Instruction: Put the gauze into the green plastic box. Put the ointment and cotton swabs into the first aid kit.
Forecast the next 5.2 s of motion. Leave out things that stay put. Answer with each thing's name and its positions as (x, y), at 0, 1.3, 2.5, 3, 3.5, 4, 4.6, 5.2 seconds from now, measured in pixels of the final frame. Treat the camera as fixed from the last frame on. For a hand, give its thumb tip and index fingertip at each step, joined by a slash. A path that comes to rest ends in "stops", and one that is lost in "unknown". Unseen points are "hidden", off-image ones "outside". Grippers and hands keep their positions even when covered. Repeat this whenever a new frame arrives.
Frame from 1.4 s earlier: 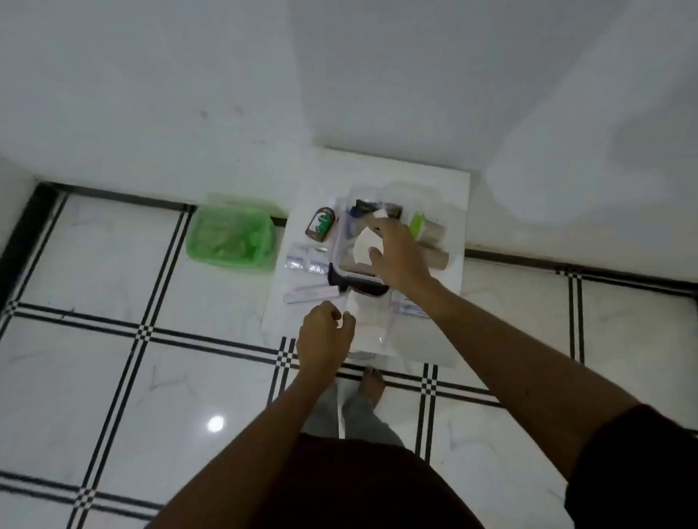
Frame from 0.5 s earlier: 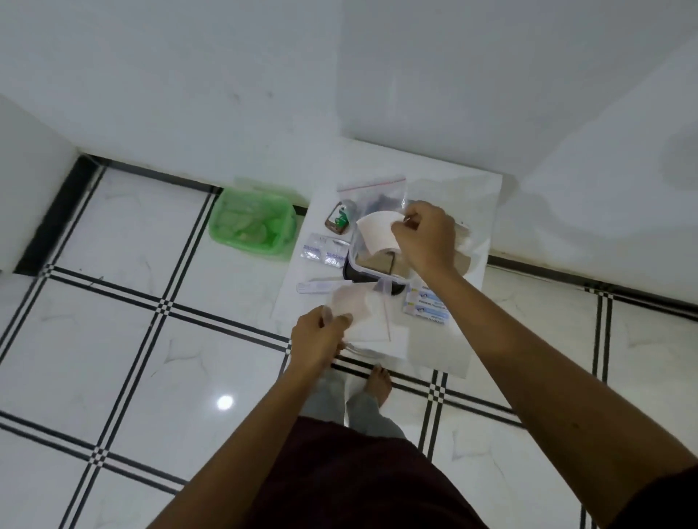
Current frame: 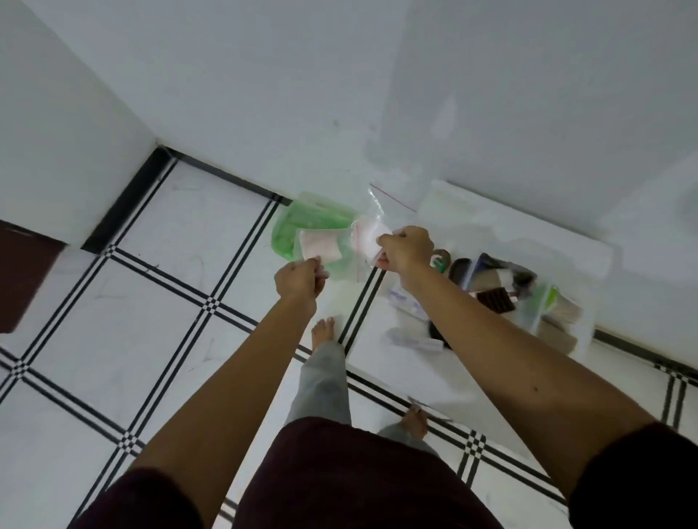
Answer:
brown bottle with green label: (440, 262) (440, 262) (440, 262) (436, 258) (444, 245) (483, 325) stops
cotton swab jar with green lid: (561, 304) (561, 304) (561, 304) (538, 293) (575, 266) (520, 253) (484, 296) (485, 297)
left hand: (321, 261)/(318, 264) (339, 203)/(341, 198) (450, 259)/(444, 254) (441, 271)/(429, 255) (446, 256)/(449, 235) (462, 314)/(469, 317) (436, 310)/(437, 306) (451, 293)/(451, 275)
right hand: (382, 244)/(385, 242) (356, 211)/(359, 207) (561, 299)/(560, 281) (541, 306)/(545, 276) (564, 282)/(595, 245) (509, 270)/(529, 230) (487, 308)/(491, 276) (488, 302)/(502, 275)

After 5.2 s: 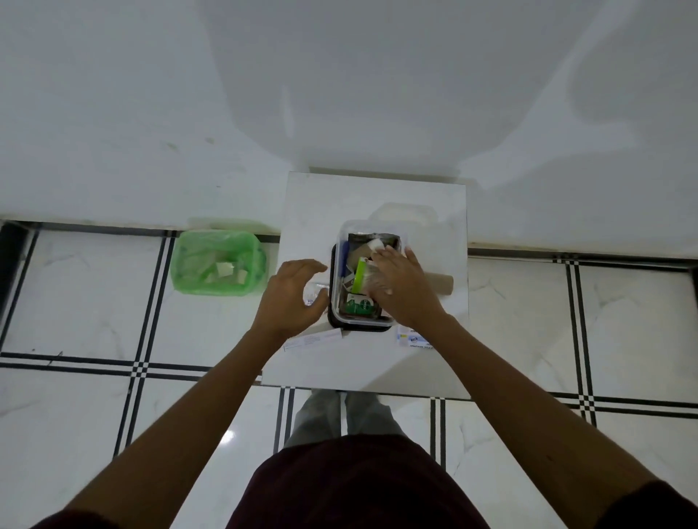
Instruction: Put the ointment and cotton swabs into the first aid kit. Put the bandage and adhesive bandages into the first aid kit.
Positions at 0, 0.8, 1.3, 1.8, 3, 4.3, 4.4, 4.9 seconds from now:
slim white ointment box: (314, 339) (314, 340) (324, 266) (346, 254) (361, 274) stops
tan bandage roll: (437, 284) (422, 283) (412, 230) (376, 246) (379, 248) hidden hidden hidden
blue and white adhesive bandage strips: (412, 337) (412, 337) (412, 337) (412, 337) (410, 327) (359, 307) (359, 308) (364, 305)
silvery white sachet strip: (315, 293) (315, 293) (315, 293) (315, 293) (315, 302) (387, 249) (389, 252) (379, 252)
left hand: (325, 291)/(324, 271) (309, 350)/(309, 336) (328, 269)/(322, 265) (356, 262)/(337, 249) (313, 312)/(309, 274) (370, 233)/(383, 232) (378, 237)/(386, 229) (343, 245)/(339, 232)
right hand: (368, 283)/(374, 252) (432, 295)/(424, 281) (404, 245)/(405, 212) (381, 258)/(373, 240) (407, 337)/(412, 305) (369, 308)/(375, 307) (369, 310)/(373, 305) (385, 294)/(386, 292)

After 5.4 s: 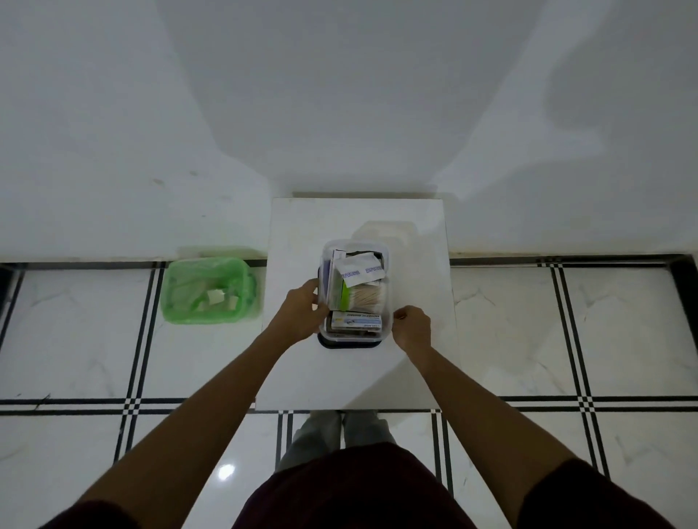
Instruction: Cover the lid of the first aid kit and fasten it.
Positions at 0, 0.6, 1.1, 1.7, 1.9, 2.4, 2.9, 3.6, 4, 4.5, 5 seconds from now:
clear plastic first aid box: (356, 291) (309, 288) (334, 292) (353, 296) (348, 291) (347, 290) (348, 291) hidden hidden hidden hidden
black lid with first aid label: (349, 344) (365, 302) (373, 275) (350, 293) (345, 287) (344, 282) (347, 284) (347, 282) (345, 280) (345, 274) (345, 273)
left hand: (325, 304)/(326, 287) (273, 311)/(274, 289) (317, 305)/(317, 290) (321, 290)/(315, 274) (313, 286)/(313, 268) (321, 287)/(304, 267) (321, 289)/(312, 282) (350, 286)/(327, 256) (339, 281)/(323, 259) (313, 242)/(312, 241) (317, 233)/(318, 253)
right hand: (398, 320)/(395, 321) (396, 318)/(399, 326) (346, 300)/(351, 295) (382, 284)/(394, 279) (377, 278)/(380, 279) (380, 278)/(382, 279) (378, 281)/(382, 280) (351, 290)/(374, 256) (348, 293)/(370, 257) (374, 225)/(369, 232) (374, 235)/(369, 247)

